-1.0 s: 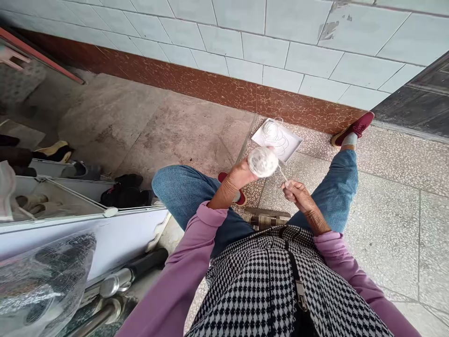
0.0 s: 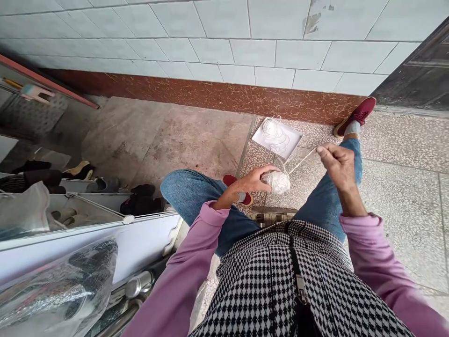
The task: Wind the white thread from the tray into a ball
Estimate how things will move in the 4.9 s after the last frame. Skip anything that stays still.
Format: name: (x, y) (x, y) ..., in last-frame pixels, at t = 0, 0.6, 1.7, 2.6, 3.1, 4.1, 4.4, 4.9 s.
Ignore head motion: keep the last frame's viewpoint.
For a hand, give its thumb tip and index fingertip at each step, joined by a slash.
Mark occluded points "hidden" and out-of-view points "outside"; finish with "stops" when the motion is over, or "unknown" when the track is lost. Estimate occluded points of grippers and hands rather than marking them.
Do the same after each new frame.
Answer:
large white thread ball: (276, 183) (276, 170) (282, 180) (281, 181) (251, 150) (269, 170) (281, 185) (278, 183)
left hand: (270, 190)/(280, 172) (275, 181)/(277, 161) (278, 173)/(288, 176) (274, 186)/(283, 173) (245, 148)/(251, 149) (272, 179)/(269, 161) (275, 193)/(285, 176) (277, 188)/(280, 172)
right hand: (315, 149)/(313, 159) (283, 179)/(286, 187) (286, 166)/(289, 171) (285, 167)/(287, 171) (282, 180)/(282, 190) (276, 191)/(280, 201) (286, 169)/(290, 175) (283, 171)/(290, 180)

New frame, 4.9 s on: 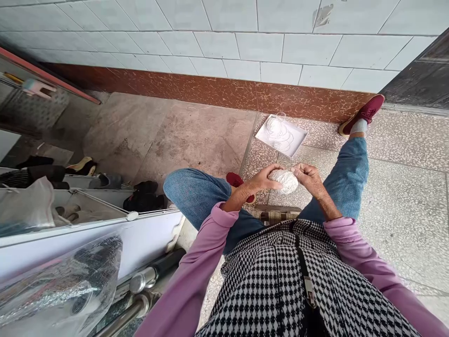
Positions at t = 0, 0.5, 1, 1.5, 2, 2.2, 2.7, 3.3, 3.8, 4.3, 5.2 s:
large white thread ball: (283, 182) (278, 177) (256, 156) (264, 177) (248, 160) (239, 152) (261, 162) (265, 161) (267, 162) (268, 169) hidden
left hand: (283, 187)/(285, 170) (280, 183)/(281, 168) (243, 152)/(252, 143) (251, 171)/(264, 160) (231, 148)/(249, 147) (226, 142)/(237, 140) (252, 155)/(261, 152) (256, 156)/(267, 149) (257, 155)/(266, 151) (260, 165)/(271, 156) unknown
right hand: (289, 170)/(296, 179) (289, 179)/(291, 186) (286, 181)/(290, 188) (273, 183)/(268, 180) (292, 182)/(290, 187) (298, 186)/(294, 194) (278, 161)/(267, 167) (285, 155)/(281, 166) (292, 158)/(287, 175) (293, 159)/(290, 169) (296, 164)/(297, 174)

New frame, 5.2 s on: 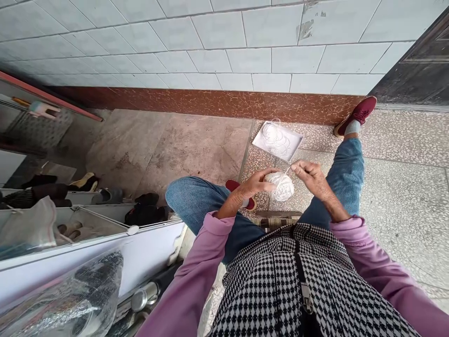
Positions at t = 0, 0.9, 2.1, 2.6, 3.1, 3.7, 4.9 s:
large white thread ball: hidden (272, 172) (269, 173) (276, 202) (286, 214) (280, 195) (255, 161)
right hand: (290, 169)/(293, 179) (281, 186)/(281, 195) (276, 196)/(284, 205) (284, 196)/(288, 200) (282, 196)/(293, 203) (291, 200)/(300, 207) (263, 177)/(267, 175)

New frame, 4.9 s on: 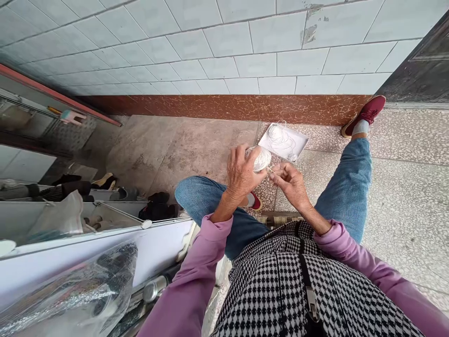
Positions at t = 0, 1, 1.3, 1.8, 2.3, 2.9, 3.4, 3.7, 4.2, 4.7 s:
large white thread ball: (260, 159) (264, 172) (264, 195) (260, 170) (271, 200) (273, 206) (273, 193) (273, 192) (273, 186) (282, 199)
left hand: (258, 167)/(259, 149) (263, 179)/(265, 163) (264, 200)/(270, 187) (257, 172)/(263, 163) (272, 201)/(276, 192) (265, 205)/(276, 190) (272, 198)/(275, 182) (264, 194)/(275, 179) (275, 195)/(275, 176) (278, 207)/(283, 186)
right hand: (269, 174)/(273, 172) (280, 172)/(284, 179) (284, 189)/(287, 196) (269, 198)/(277, 208) (278, 192)/(287, 203) (284, 189)/(288, 198) (284, 185)/(290, 194) (282, 187)/(286, 196) (284, 184)/(289, 192) (282, 183)/(290, 190)

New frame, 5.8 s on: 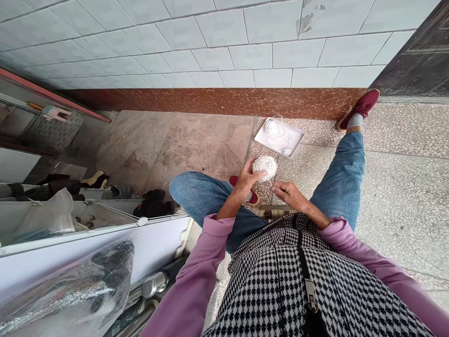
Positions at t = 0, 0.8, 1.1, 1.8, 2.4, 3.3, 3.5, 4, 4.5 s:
large white thread ball: (265, 168) (275, 186) (268, 174) (267, 174) (267, 173) (267, 177) (268, 179) (235, 158) (260, 166)
tiny white thread ball: (286, 151) (286, 151) (286, 151) (281, 205) hidden hidden hidden (294, 194) hidden
left hand: (267, 173)/(261, 158) (272, 181)/(278, 179) (265, 174)/(269, 166) unknown
right hand: (269, 187)/(274, 196) (283, 174)/(287, 183) (275, 181)/(281, 191) (280, 176)/(287, 183) (274, 184)/(283, 193) (276, 182)/(280, 187) (280, 181)/(282, 184) (299, 175)/(299, 179) (265, 181)/(261, 176)

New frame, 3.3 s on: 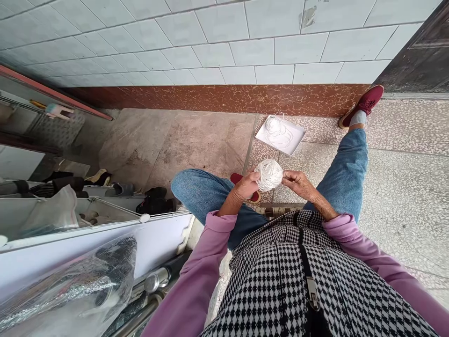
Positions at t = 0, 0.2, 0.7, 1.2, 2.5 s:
large white thread ball: (268, 175) (269, 176) (236, 155) (262, 164) (270, 174)
left hand: (260, 173)/(268, 167) (261, 175)/(273, 168) (224, 150)/(242, 144) (256, 159)/(263, 157) (267, 172)/(270, 162)
right hand: (277, 180)/(281, 185) (282, 179)/(283, 182) (301, 173)/(301, 176) (266, 179)/(262, 173) (273, 182)/(279, 191)

